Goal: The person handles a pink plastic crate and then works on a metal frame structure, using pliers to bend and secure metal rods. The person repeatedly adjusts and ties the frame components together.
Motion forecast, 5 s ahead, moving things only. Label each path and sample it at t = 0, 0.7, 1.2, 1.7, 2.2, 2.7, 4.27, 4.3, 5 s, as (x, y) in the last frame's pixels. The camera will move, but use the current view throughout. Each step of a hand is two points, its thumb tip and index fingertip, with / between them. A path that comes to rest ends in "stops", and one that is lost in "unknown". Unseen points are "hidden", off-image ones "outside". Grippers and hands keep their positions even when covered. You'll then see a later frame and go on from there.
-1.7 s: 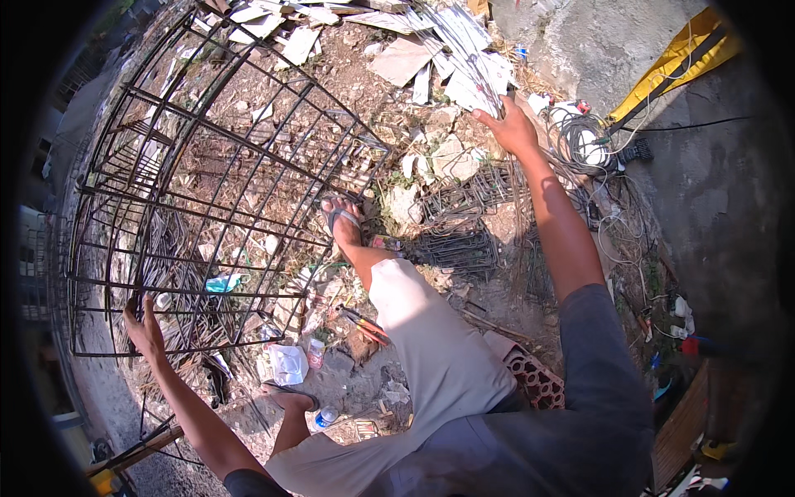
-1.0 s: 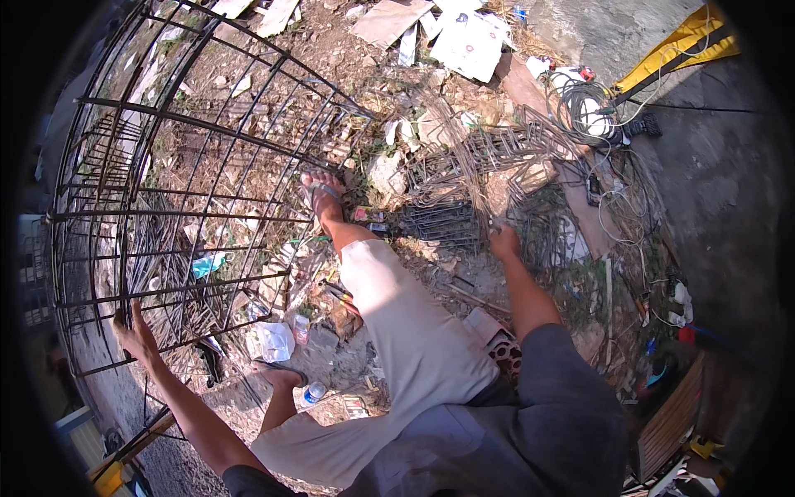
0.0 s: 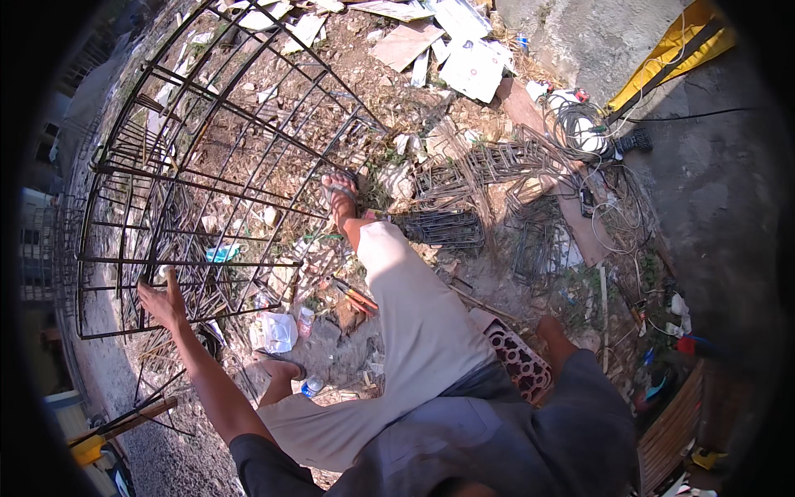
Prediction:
rebar cage frame: (217, 168) (206, 172) (189, 181) (200, 170) (185, 196) (177, 220) (180, 191) (182, 190) (167, 192)
piece of tie wire: hidden (507, 237) (686, 146) hidden (391, 47) (167, 276) (199, 235) stops
left hand: (168, 267)/(137, 278) (179, 269)/(146, 275) (189, 273)/(155, 273) (186, 270)/(150, 277) (185, 282)/(154, 279) (190, 300)/(167, 295) (191, 285)/(176, 288) (192, 285)/(177, 288) (191, 236)/(173, 228)
right hand: (537, 332)/(541, 328) (515, 244)/(503, 235) (694, 138)/(684, 143) unknown

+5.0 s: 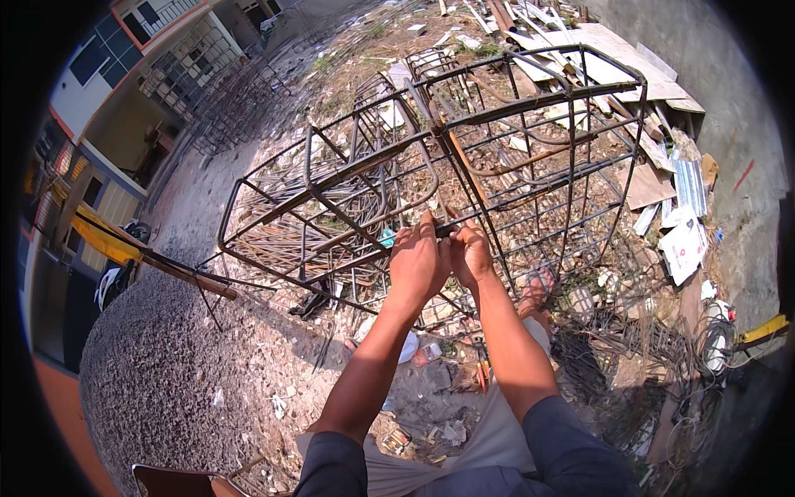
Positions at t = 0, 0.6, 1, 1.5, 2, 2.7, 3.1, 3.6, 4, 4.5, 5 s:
left hand: (443, 239)/(427, 214) (430, 233)/(432, 223) (431, 240)/(438, 229) (436, 252)/(441, 237) (439, 241)/(427, 226) (438, 240)/(421, 216) (431, 234)/(424, 223) (429, 249)/(436, 236) (436, 231)/(430, 226) stops
right hand: (455, 235)/(448, 209) (440, 243)/(437, 241) (439, 235)/(439, 233) (451, 240)/(444, 233) (442, 236)/(444, 237) (447, 238)/(445, 235) (448, 243)/(440, 238) (437, 247)/(438, 239) (443, 242)/(443, 245) (444, 240)/(444, 248) (447, 236)/(444, 238)

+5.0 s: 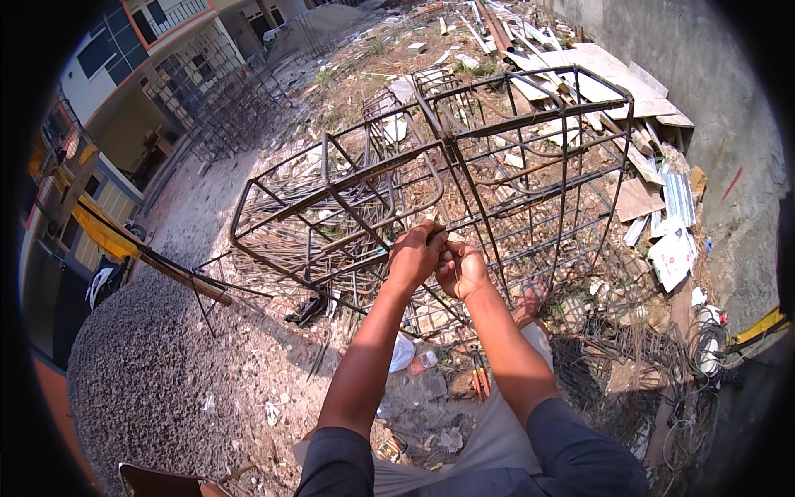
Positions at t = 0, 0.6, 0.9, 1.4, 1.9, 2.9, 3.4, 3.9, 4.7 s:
rebar cage frame: (443, 193) (444, 190) (443, 195) (449, 207) (430, 210) (438, 201) (441, 208) stops
orange-handled pliers: (479, 378) (479, 378) (479, 378) (479, 378) (482, 372) (476, 357) (505, 305) (473, 278) (478, 266)
piece of tie wire: (446, 248) (447, 246) (461, 262) hidden hidden hidden hidden hidden hidden
right hand: (449, 240)/(447, 242) (449, 251)/(453, 246) (450, 247)/(448, 250) (501, 261)/(497, 264) (471, 388)/(485, 381) (472, 361)/(483, 370) (492, 320)/(487, 314) (475, 300)/(479, 287) (486, 290)/(487, 275)

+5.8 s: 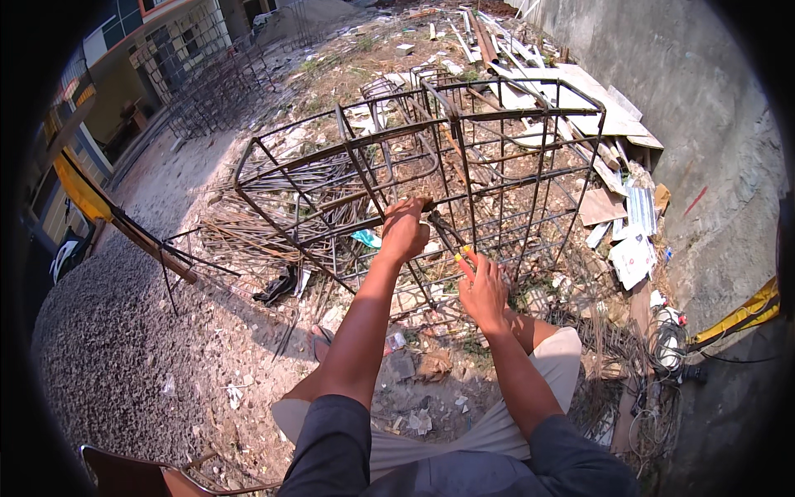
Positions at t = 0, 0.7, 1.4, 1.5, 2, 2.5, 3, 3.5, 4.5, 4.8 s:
orange-handled pliers: (456, 246) (450, 254) (477, 213) (474, 221) (449, 250) stops
left hand: (419, 226)/(426, 201) (419, 225)/(423, 203) (423, 225)/(427, 199) (423, 229)/(425, 203) (427, 230)/(425, 202) (427, 216)/(428, 203) (430, 217)/(428, 203) (430, 224)/(430, 200) (442, 235)/(429, 200) (445, 236)/(429, 200)
right hand: (465, 281)/(478, 259) (445, 289)/(457, 270) (500, 216)/(500, 209) (498, 225)/(501, 219) (462, 272)/(461, 261) (461, 268)/(469, 249) (461, 269)/(467, 247) (462, 269)/(468, 246) (466, 272)/(468, 247) (465, 279)/(468, 247)

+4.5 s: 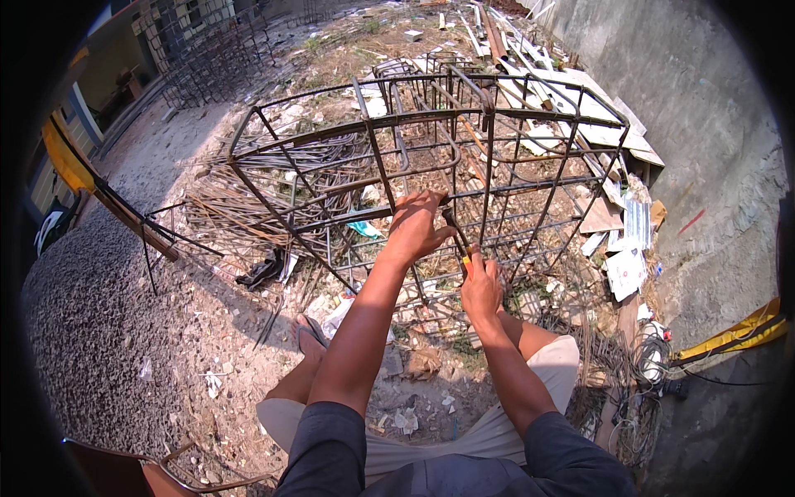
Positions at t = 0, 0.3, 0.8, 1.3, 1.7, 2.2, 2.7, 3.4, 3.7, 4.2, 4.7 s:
orange-handled pliers: (462, 248) (461, 248) (461, 247) (464, 245) (487, 232) (477, 242) (472, 251) (471, 251) (467, 247) (465, 245) (457, 261)
left hand: (452, 231)/(442, 193) (456, 232)/(442, 192) (457, 231)/(443, 192) (457, 232)/(445, 193) (457, 230)/(446, 193) (439, 225)/(442, 195) (434, 224)/(442, 193) (437, 227)/(442, 196) (433, 227)/(440, 195) (435, 226)/(439, 192) (427, 221)/(441, 193)
right hand: (470, 272)/(475, 245) (468, 278)/(475, 245) (468, 272)/(476, 243) (468, 270)/(474, 259) (505, 247)/(507, 239) (482, 262)/(487, 258) (469, 290)/(485, 263) (479, 277)/(469, 288) (475, 278)/(488, 252) (472, 263)/(478, 261) (462, 278)/(444, 286)

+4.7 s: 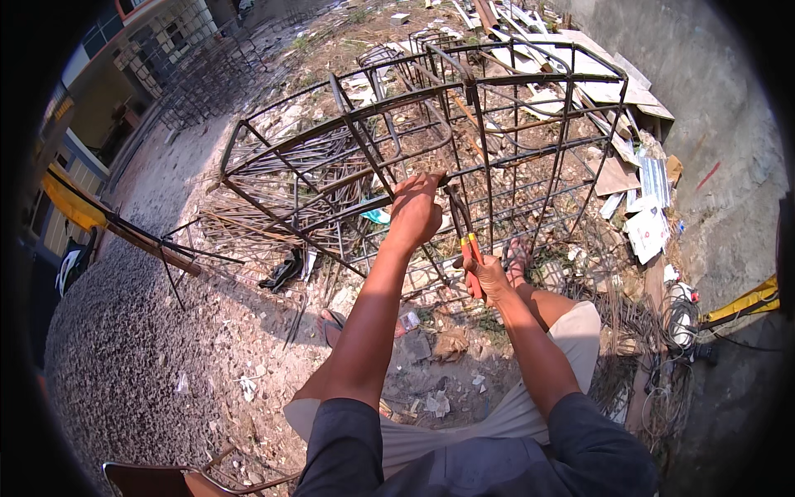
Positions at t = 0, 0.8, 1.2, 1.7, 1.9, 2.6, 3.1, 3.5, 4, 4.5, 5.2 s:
rebar cage frame: (435, 159) (446, 159) (440, 155) (413, 163) (427, 155) (452, 171) (468, 188) (460, 195) (480, 183) (478, 176) (476, 175)
orange-handled pliers: (467, 240) (456, 315) (466, 349) stops
left hand: (430, 204)/(439, 174) (446, 190)/(437, 175) (448, 200)/(441, 174) (350, 230)/(334, 214) (360, 214)/(341, 214) (397, 229)/(373, 230) (428, 265)/(398, 277) (432, 277)/(400, 273) (473, 261)/(438, 256) (472, 252)/(446, 228) (476, 257)/(467, 226)
right hand: (472, 257)/(457, 266) (456, 326)/(468, 327) (483, 283)/(488, 274) (453, 295)/(461, 300) (449, 271)/(453, 288) (487, 243)/(481, 238) (486, 262)/(479, 254) (465, 259)/(456, 256) (467, 246)/(462, 243) (469, 236)/(469, 232) (458, 246)/(456, 242)

